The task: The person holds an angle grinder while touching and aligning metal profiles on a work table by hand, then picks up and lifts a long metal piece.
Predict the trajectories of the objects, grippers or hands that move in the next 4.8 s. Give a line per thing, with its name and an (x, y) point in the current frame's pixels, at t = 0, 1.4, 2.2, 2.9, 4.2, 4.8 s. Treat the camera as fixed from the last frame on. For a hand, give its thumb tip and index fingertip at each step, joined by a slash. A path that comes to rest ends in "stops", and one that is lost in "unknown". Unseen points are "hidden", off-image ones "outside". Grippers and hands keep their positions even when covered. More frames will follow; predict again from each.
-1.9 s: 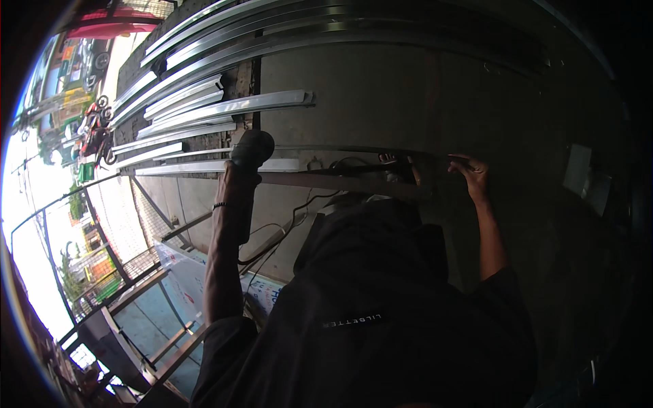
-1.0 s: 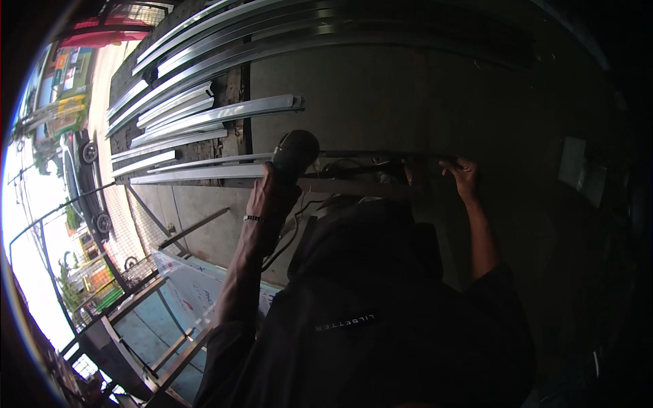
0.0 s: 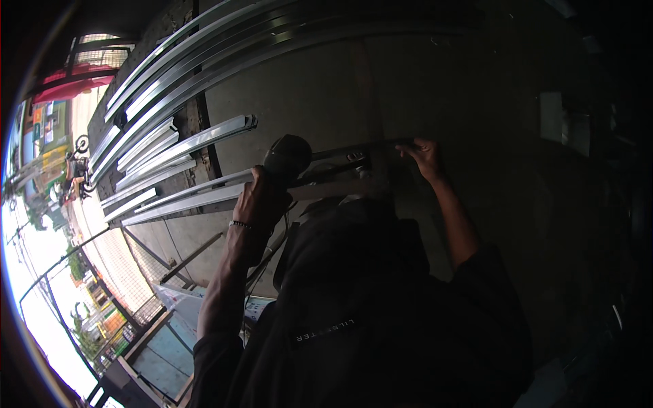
angle grinder: (279, 175) (355, 151) (371, 144) (293, 158) (214, 278) (220, 287)
long silver metal profile: (314, 156) (284, 162) (284, 162) (339, 150) (260, 167) (254, 168)
left hand: (284, 191)/(262, 175) (354, 168)/(341, 150) (366, 162)/(348, 139) (292, 184)/(271, 162) (226, 278)/(221, 276) (230, 284)/(227, 284)
right hand: (399, 146)/(399, 148) (390, 146)/(392, 149) (391, 146)/(389, 147) (390, 145)/(390, 142) (324, 137)/(329, 140) (307, 143)/(313, 146)

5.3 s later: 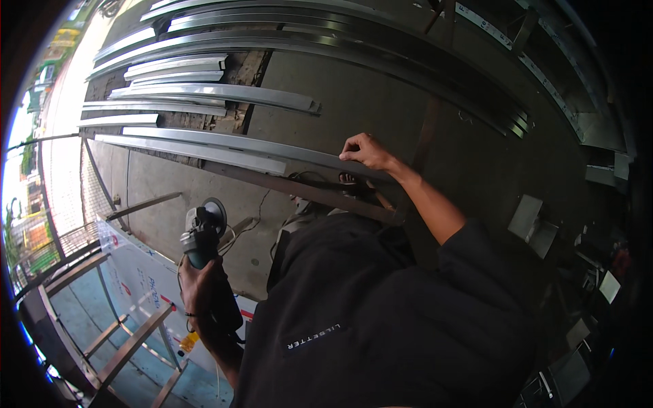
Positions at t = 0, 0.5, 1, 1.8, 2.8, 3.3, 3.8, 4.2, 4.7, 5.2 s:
angle grinder: (204, 257) (201, 258) (197, 261) (161, 254) (166, 245) (167, 242) (169, 245) stops
long silver metal profile: (281, 150) (277, 146) (265, 139) (211, 130) (201, 126) (198, 123) (202, 123) stops
left hand: (217, 258)/(209, 254) (213, 259)/(205, 255) (207, 262)/(199, 259) (164, 251)/(167, 249) (169, 245)/(173, 244) (170, 243)/(173, 241) (171, 245)/(174, 243) (170, 243)/(174, 242) (171, 244)/(175, 241) (175, 246)/(178, 243)
right hand: (340, 162)/(344, 161) (357, 175)/(361, 174) (346, 164)/(346, 162) (232, 140)/(234, 135) (223, 130)/(224, 128) (214, 131)/(214, 127) (221, 128)/(220, 126) (226, 128)/(226, 126) (225, 129)/(224, 126) (223, 129)/(220, 125)

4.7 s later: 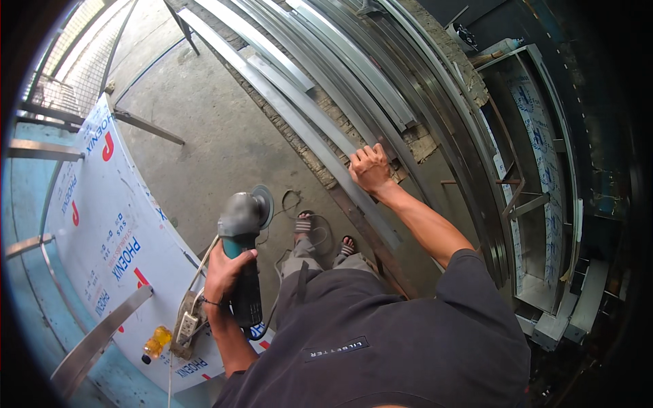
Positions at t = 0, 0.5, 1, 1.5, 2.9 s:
long silver metal profile: (342, 142) (341, 140) (341, 143) (341, 140) (472, 34)
left hand: (253, 252)/(245, 244) (255, 256)/(245, 248) (255, 256)/(245, 248) (254, 249)/(246, 243) (250, 238)/(244, 235)
right hand: (354, 165)/(357, 162) (353, 163)/(355, 158) (369, 170)/(372, 166) (359, 150)/(367, 150) (490, 114)/(494, 118)

